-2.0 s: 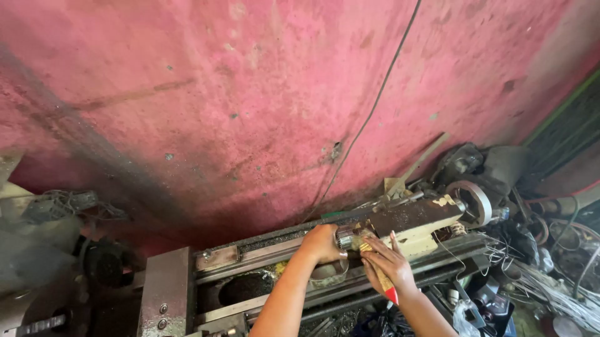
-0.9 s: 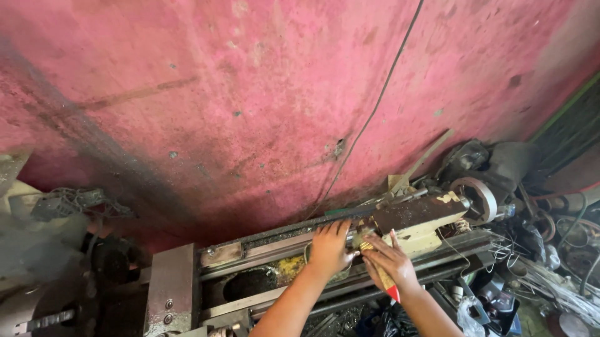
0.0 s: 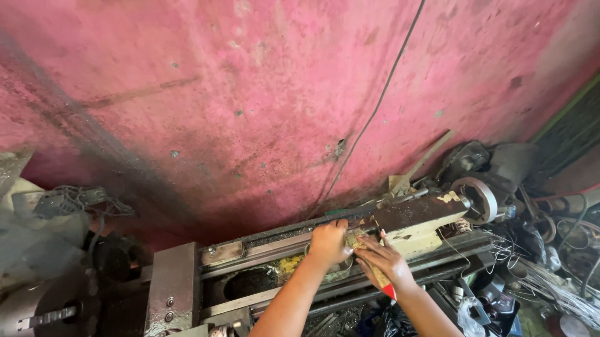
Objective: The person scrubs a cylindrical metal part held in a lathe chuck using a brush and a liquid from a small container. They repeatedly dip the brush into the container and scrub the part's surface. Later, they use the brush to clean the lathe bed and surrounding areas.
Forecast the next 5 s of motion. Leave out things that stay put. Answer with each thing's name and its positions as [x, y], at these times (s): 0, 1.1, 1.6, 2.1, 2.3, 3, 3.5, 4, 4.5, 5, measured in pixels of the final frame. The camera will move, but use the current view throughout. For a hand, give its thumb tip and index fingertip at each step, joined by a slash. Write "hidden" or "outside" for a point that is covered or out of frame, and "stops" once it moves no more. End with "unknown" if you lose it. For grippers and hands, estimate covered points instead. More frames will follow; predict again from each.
wooden paintbrush with red tip: [374, 267] [377, 266] [374, 264] [378, 265] [380, 263] [383, 257] [383, 256] [383, 255] [378, 262] [375, 263]
left hand: [347, 248]/[344, 230] [351, 248]/[347, 237] [352, 249]/[348, 239] [354, 249]/[348, 239] [352, 253]/[347, 238] [325, 244]/[338, 227] [332, 244]/[338, 226] [344, 254]/[346, 221] [353, 249]/[344, 229] [352, 247]/[345, 234]
right hand: [358, 261]/[354, 252] [361, 257]/[357, 247] [360, 256]/[356, 249] [360, 259]/[355, 250] [364, 255]/[360, 246] [365, 254]/[360, 242] [365, 253]/[360, 240] [365, 252]/[361, 241] [362, 256]/[359, 248] [358, 255]/[355, 248]

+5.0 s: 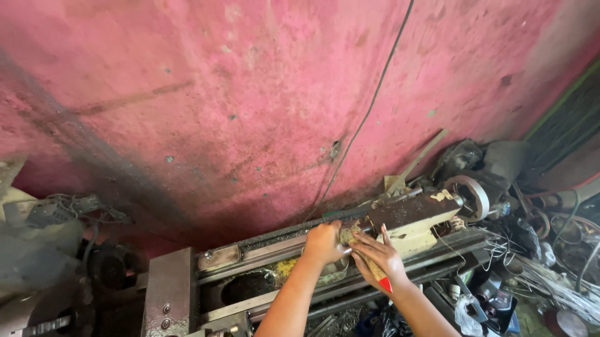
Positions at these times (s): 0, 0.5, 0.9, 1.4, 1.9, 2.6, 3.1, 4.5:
wooden paintbrush with red tip: [370, 263] [373, 259] [376, 259] [377, 258] [368, 261] [380, 228] [370, 228] [369, 241]
left hand: [348, 248]/[341, 235] [343, 246]/[337, 230] [345, 244]/[341, 220] [340, 248]/[342, 221] [345, 246]/[346, 230] [346, 249]/[338, 225] stops
right hand: [354, 255]/[350, 248] [356, 257]/[351, 243] [357, 255]/[353, 243] [360, 255]/[355, 246] [354, 257]/[349, 251] [362, 226]/[359, 221] [357, 224]/[354, 222] [350, 245]/[348, 225]

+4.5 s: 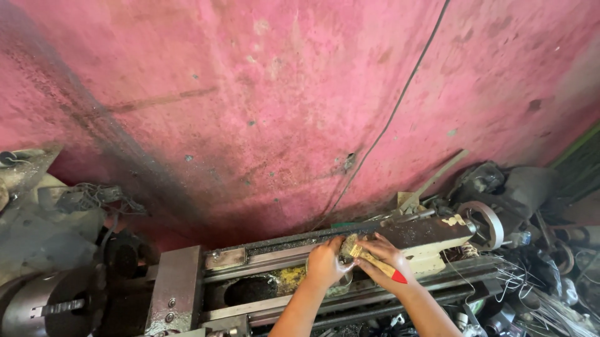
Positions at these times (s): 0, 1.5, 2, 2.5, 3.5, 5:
wooden paintbrush with red tip: [374, 261] [385, 255] [388, 256] [374, 269] [381, 255] [380, 262]
left hand: [356, 259]/[345, 240] [357, 270]/[341, 246] [359, 269]/[343, 243] [358, 272]/[349, 231] [357, 264]/[342, 243] [353, 263]/[347, 254]
right hand: [355, 263]/[355, 242] [364, 252]/[365, 239] [366, 251]/[367, 241] [355, 270]/[356, 255] [362, 258]/[362, 244] [360, 269]/[359, 257]

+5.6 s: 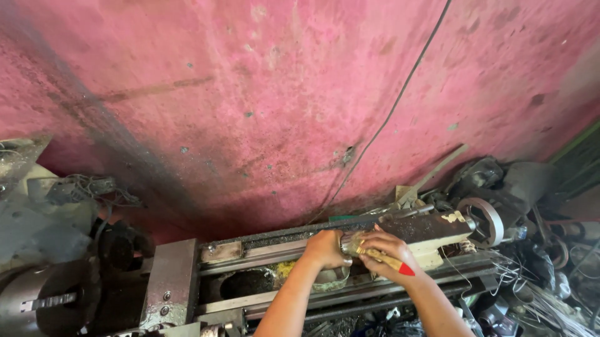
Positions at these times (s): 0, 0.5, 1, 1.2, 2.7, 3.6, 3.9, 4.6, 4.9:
left hand: [349, 264]/[347, 249] [351, 262]/[347, 250] [350, 265]/[345, 248] [353, 263]/[344, 240] [349, 258]/[340, 234] [350, 263]/[340, 244] [351, 256]/[341, 241] [355, 263]/[344, 228] [351, 257]/[342, 233]

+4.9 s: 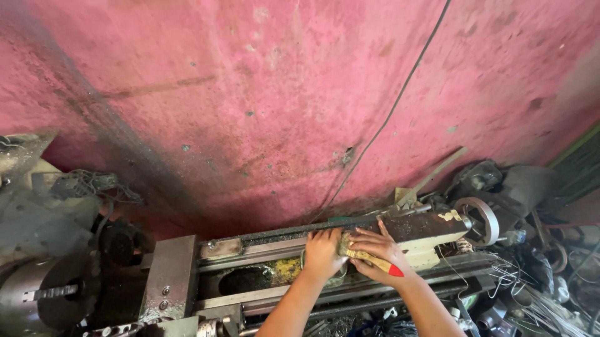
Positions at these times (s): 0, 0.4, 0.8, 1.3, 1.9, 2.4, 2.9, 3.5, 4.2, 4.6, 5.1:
wooden paintbrush with red tip: [371, 258] [386, 254] [386, 254] [384, 255] [387, 254] [383, 254] [382, 256] [382, 254] [376, 261] [377, 260] [380, 258]
left hand: [349, 255]/[340, 231] [344, 255]/[340, 237] [347, 258]/[338, 238] [345, 256]/[339, 235] [346, 257]/[340, 232] [355, 264]/[338, 233] [348, 259]/[338, 235] [347, 257]/[339, 236] [345, 257]/[341, 241] stops
right hand: [352, 261]/[349, 249] [360, 255]/[359, 244] [363, 253]/[364, 246] [363, 256]/[361, 246] [365, 253]/[365, 246] [363, 252]/[364, 245] [363, 253]/[362, 245] [361, 254]/[359, 243] [357, 263]/[354, 250] [357, 262]/[355, 249] [359, 258]/[357, 247]

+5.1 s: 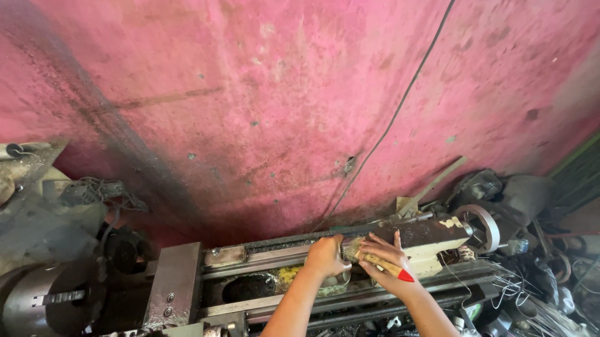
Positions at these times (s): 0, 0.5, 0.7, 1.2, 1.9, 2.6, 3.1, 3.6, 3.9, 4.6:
wooden paintbrush with red tip: [382, 264] [377, 266] [382, 267] [380, 267] [386, 263] [377, 266] [384, 259] [385, 268] [371, 280] [376, 278]
right hand: [361, 264]/[359, 253] [357, 268]/[354, 253] [362, 267]/[360, 259] [361, 266]/[359, 257] [364, 263]/[362, 254] [357, 271]/[355, 256] [362, 259]/[363, 248] [366, 264]/[367, 255] [353, 270]/[354, 265] [356, 270]/[357, 264]

